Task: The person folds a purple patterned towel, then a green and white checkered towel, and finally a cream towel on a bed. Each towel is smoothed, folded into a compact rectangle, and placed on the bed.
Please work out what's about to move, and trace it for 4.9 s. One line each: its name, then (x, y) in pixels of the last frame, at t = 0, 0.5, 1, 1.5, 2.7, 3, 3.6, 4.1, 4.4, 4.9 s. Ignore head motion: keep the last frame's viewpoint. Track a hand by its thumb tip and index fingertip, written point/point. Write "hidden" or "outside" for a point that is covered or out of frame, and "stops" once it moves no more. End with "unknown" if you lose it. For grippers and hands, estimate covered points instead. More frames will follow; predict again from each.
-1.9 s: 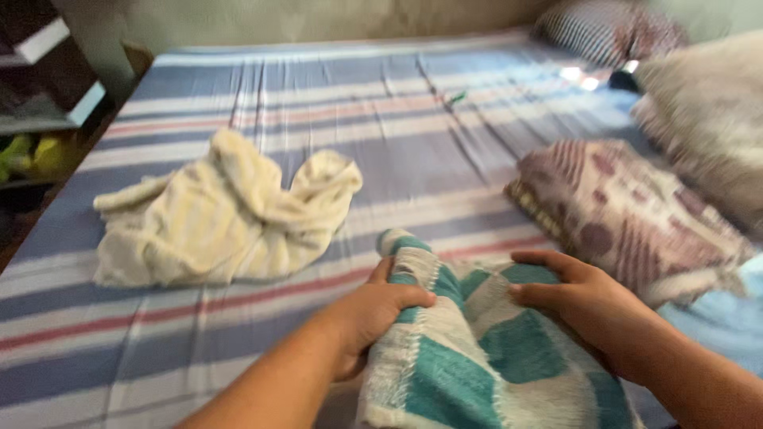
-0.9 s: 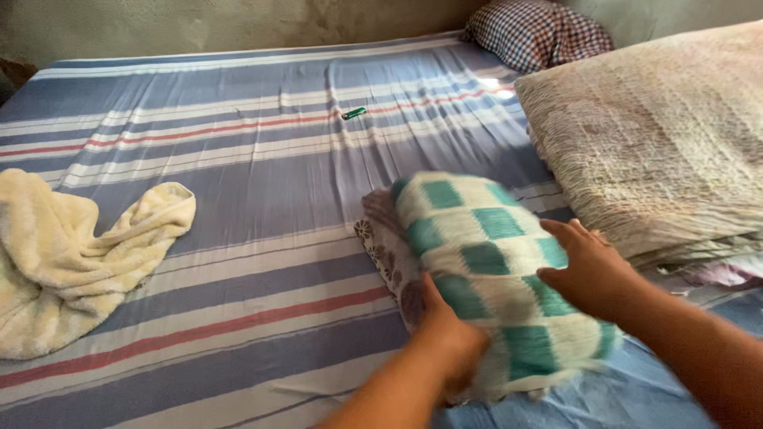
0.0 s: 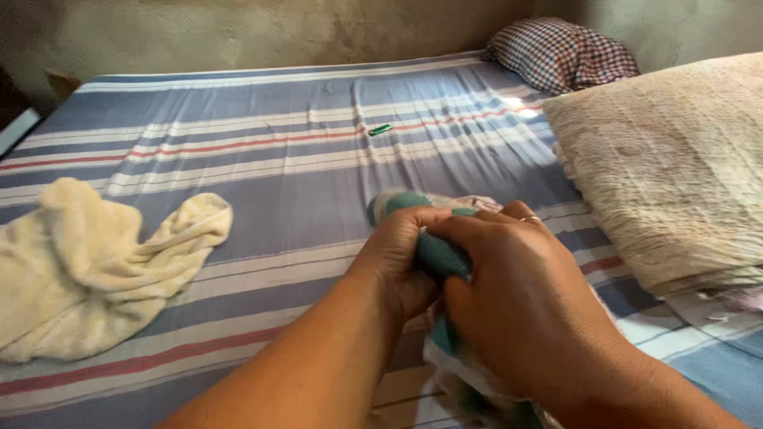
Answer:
green and white checkered towel: (447, 268) (264, 312) (293, 340) (248, 370) (257, 411) (266, 404) (257, 397) (270, 372) (267, 363) (259, 374)
left hand: (449, 200)/(473, 212) (225, 309)/(262, 294) (220, 327)/(252, 348) (150, 415)/(123, 410) outside/(80, 409) (142, 374)/(131, 351) (124, 336)/(127, 334) (128, 312)/(131, 312) (124, 316)/(132, 309) (146, 312)/(136, 292)
right hand: (464, 280)/(433, 248) (306, 416)/(258, 351) outside/(283, 392) outside/(310, 412) (350, 337)/(359, 311) (347, 323)/(351, 315) (331, 299)/(333, 300) (346, 276)/(356, 272) (340, 275)/(345, 271) (326, 283)/(328, 280)

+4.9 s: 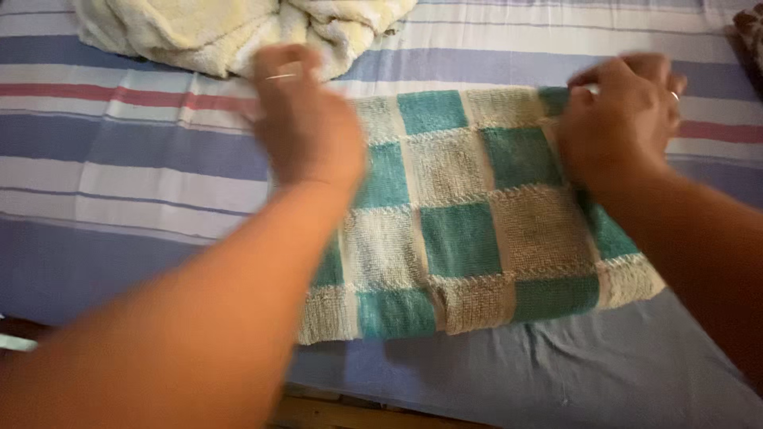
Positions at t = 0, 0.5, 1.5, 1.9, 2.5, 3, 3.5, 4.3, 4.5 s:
green and white checkered towel: (459, 209) (465, 210) (479, 286) outside hidden outside outside outside outside
left hand: (326, 90)/(315, 53) (398, 141)/(393, 98) (312, 207)/(262, 218) (352, 334)/(376, 293) outside/(708, 279) outside outside outside outside
right hand: (572, 101)/(572, 97) (525, 129)/(525, 89) (581, 299)/(601, 292) (586, 328)/(626, 230) outside outside unknown

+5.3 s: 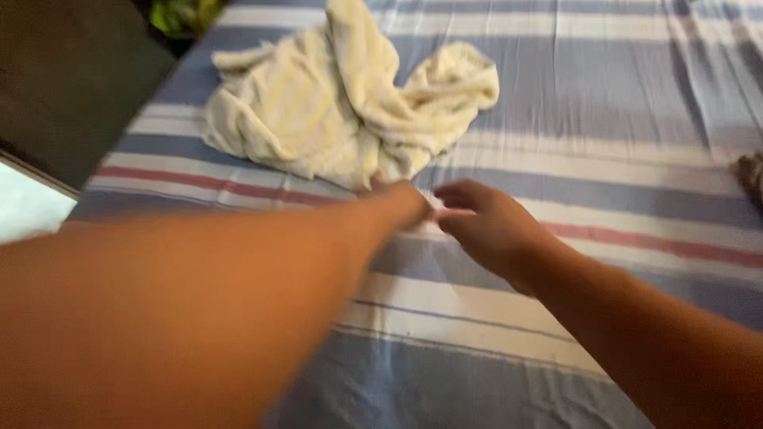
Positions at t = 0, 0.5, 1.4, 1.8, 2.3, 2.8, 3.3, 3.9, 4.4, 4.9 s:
cream towel: (346, 105) (318, 110) (323, 214) (454, 108) outside outside (463, 19) (470, 40) (361, 38) (451, 15)
left hand: (417, 210)/(403, 192) (356, 193)/(352, 179) (316, 235)/(393, 181) outside unknown
right hand: (430, 213)/(430, 189) (405, 191)/(412, 128) (446, 260)/(431, 200) (626, 90)/(642, 58) outside unknown

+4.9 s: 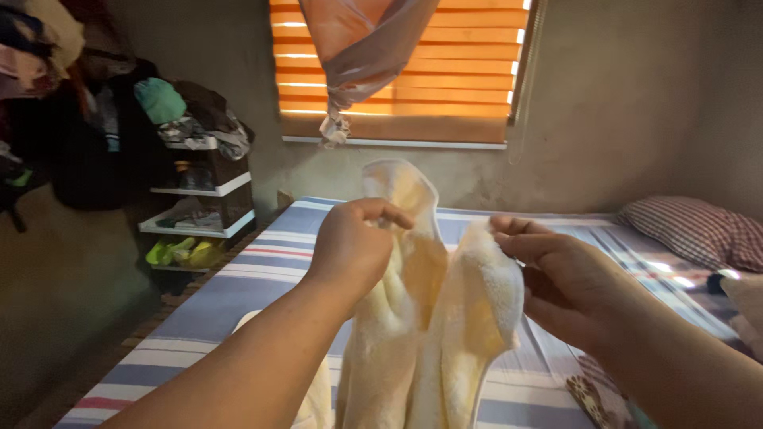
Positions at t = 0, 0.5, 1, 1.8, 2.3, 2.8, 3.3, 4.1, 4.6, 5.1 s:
cream towel: (423, 316) (464, 346) (496, 346) (520, 341) (532, 336) (518, 330) (512, 321) (568, 321) (459, 269) (504, 309)
left hand: (390, 232)/(412, 217) (440, 270)/(469, 251) (518, 282)/(490, 254) (518, 268)/(505, 258) (525, 261)/(499, 269) (501, 220)/(511, 230) (444, 228)/(457, 252) (429, 314)/(423, 325) (359, 203)/(359, 201) (479, 211)/(483, 208)
right hand: (502, 243)/(491, 221) (517, 284)/(518, 291) (541, 275)/(519, 267) (556, 190)/(530, 204) (549, 211)/(534, 215) (529, 227)/(507, 230) (543, 203)/(539, 215) (652, 157)/(627, 169) (677, 198)/(670, 181) (534, 190)/(521, 198)

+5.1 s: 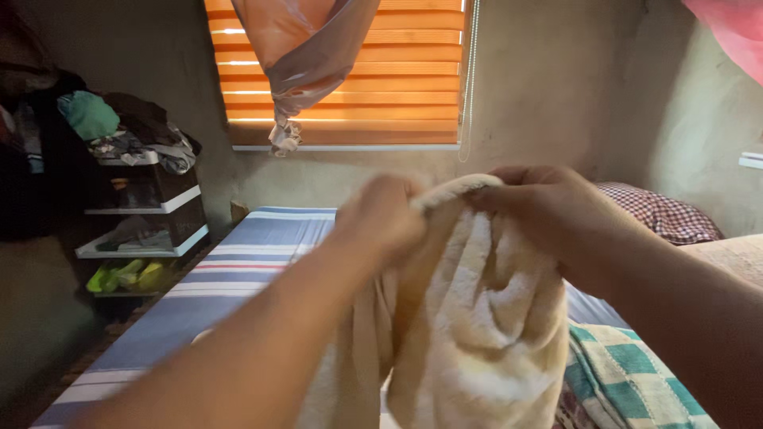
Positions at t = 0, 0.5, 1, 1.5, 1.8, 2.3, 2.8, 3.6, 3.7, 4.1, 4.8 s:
cream towel: (453, 304) (403, 327) (395, 301) (405, 305) (431, 317) (422, 319) (411, 361) (273, 388) (250, 386) (258, 401) (300, 422)
left hand: (425, 213)/(431, 210) (382, 265)/(396, 274) (359, 205)/(384, 219) (359, 167)/(405, 193) (429, 226)/(444, 232) (392, 225)/(381, 249) (344, 231)/(349, 255) (145, 296)/(134, 275) (126, 303)/(115, 278) (175, 347)/(187, 340) (339, 347)/(327, 323)
right hand: (471, 190)/(463, 198) (477, 288)/(453, 266) (471, 205)/(449, 220) (449, 223)/(400, 253) (479, 209)/(448, 230) (491, 241)/(487, 251) (479, 320)/(472, 322) outside outside outside (357, 407)/(380, 422)

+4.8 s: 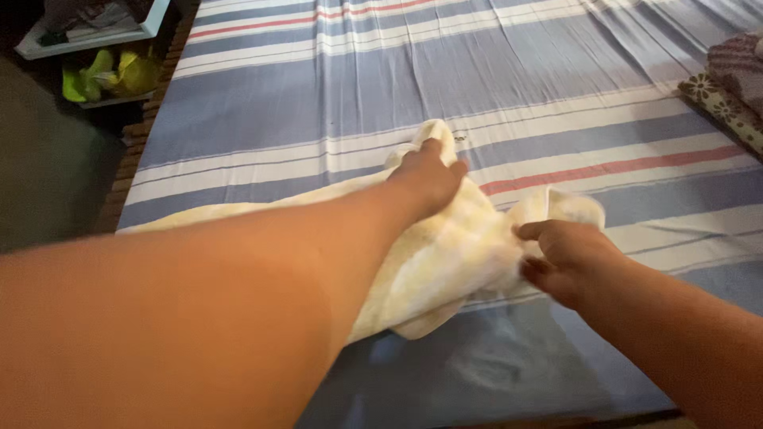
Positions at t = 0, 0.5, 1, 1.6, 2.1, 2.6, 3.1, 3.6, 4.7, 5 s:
cream towel: (435, 250) (381, 207) (368, 242) (423, 213) (459, 190) (473, 204) (440, 225) (457, 220) (473, 239) (473, 238)
left hand: (472, 159)/(435, 134) (362, 85)/(352, 96) (391, 142)/(363, 111) (387, 80)/(368, 70) (383, 21)/(348, 53) (490, 105)/(477, 91) (430, 68)/(406, 36) (432, 62)/(423, 44) (426, 132)/(441, 114) (473, 143)/(462, 152)
right hand: (516, 225)/(533, 236) (464, 159)/(457, 153) (424, 193)/(413, 207) (586, 165)/(580, 178) (618, 159)/(640, 153) (545, 184)/(544, 179) (538, 172)/(537, 159) (606, 107)/(612, 111) (541, 263)/(536, 269) (506, 199)/(490, 181)

